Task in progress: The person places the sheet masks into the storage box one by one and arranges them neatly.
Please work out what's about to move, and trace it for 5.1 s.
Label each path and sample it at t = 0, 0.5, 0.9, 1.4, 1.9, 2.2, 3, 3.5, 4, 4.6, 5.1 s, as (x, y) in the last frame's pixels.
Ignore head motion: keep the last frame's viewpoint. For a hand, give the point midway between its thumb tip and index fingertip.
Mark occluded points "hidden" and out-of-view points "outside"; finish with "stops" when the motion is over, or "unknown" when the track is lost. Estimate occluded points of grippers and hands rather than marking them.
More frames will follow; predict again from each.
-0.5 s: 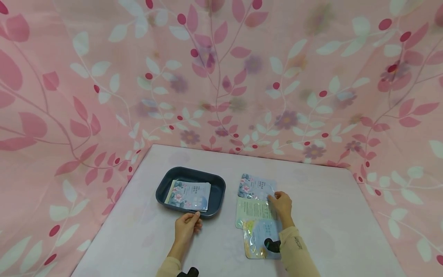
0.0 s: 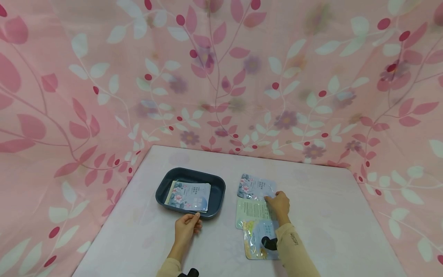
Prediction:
lavender floral sheet mask packet: (257, 187) (256, 187) (255, 188) (255, 187) (253, 184) (252, 180) (253, 179) (246, 174) (239, 173) (230, 173) (224, 173)
right hand: (271, 197) (271, 200) (270, 201) (271, 198) (270, 189) (266, 183) (261, 173) (253, 169) (245, 168) (234, 167) (228, 168)

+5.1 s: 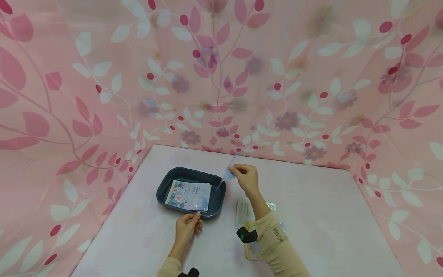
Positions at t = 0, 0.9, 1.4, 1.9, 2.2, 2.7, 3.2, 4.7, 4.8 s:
lavender floral sheet mask packet: (226, 172) (208, 180) (196, 183) (188, 187) (191, 190) (193, 193) (190, 196) stops
blue and yellow sheet mask packet: (255, 244) (255, 244) (255, 244) (255, 244) (255, 244) (255, 244) (255, 244) (255, 244) (269, 241)
right hand: (229, 168) (209, 172) (198, 176) (189, 182) (197, 186) (207, 197) (204, 199) (283, 236) (282, 236)

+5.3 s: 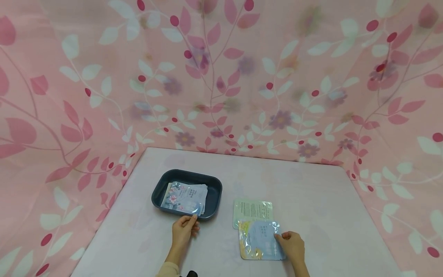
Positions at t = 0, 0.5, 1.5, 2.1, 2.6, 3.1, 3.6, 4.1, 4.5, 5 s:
blue and yellow sheet mask packet: (262, 240) (261, 239) (267, 235) (275, 224) (261, 205) (249, 188) (237, 182) (219, 181) (208, 183) (197, 185)
right hand: (279, 239) (279, 241) (283, 241) (281, 223) (269, 206) (254, 191) (241, 183) (222, 178) (211, 177) (198, 180)

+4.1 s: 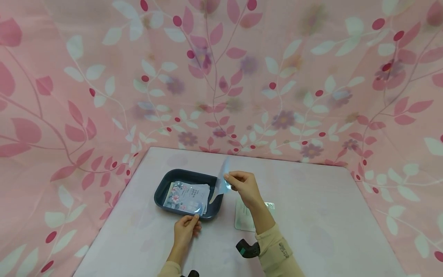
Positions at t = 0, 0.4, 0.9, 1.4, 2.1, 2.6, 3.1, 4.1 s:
blue and yellow sheet mask packet: (221, 182) (210, 183) (199, 185) (187, 186) (181, 191) (189, 190) (186, 195) (186, 197)
right hand: (224, 178) (213, 177) (200, 179) (186, 178) (179, 185) (191, 185) (198, 199) (229, 192)

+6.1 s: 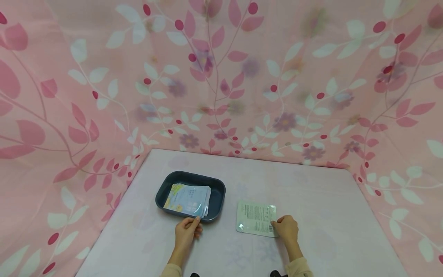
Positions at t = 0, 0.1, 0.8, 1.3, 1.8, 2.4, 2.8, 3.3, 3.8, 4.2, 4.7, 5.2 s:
pale green sheet mask packet: (257, 219) (257, 219) (256, 215) (253, 209) (253, 205) (241, 190) (231, 185) (215, 185) (203, 186) (195, 190) (191, 193) (197, 195)
right hand: (275, 225) (275, 226) (272, 218) (265, 209) (259, 202) (246, 186) (237, 179) (220, 178) (205, 180) (195, 183) (191, 187) (205, 191)

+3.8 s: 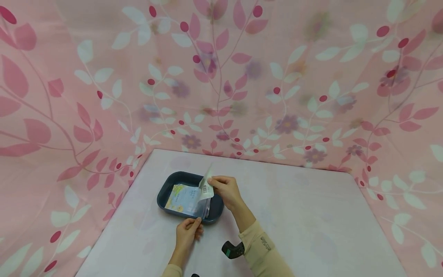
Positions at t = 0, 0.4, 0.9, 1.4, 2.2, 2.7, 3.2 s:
pale green sheet mask packet: (205, 187) (197, 191) (192, 194) (199, 196) (196, 198) stops
right hand: (207, 181) (197, 184) (193, 188) (207, 192) (212, 202) (211, 201) (218, 201)

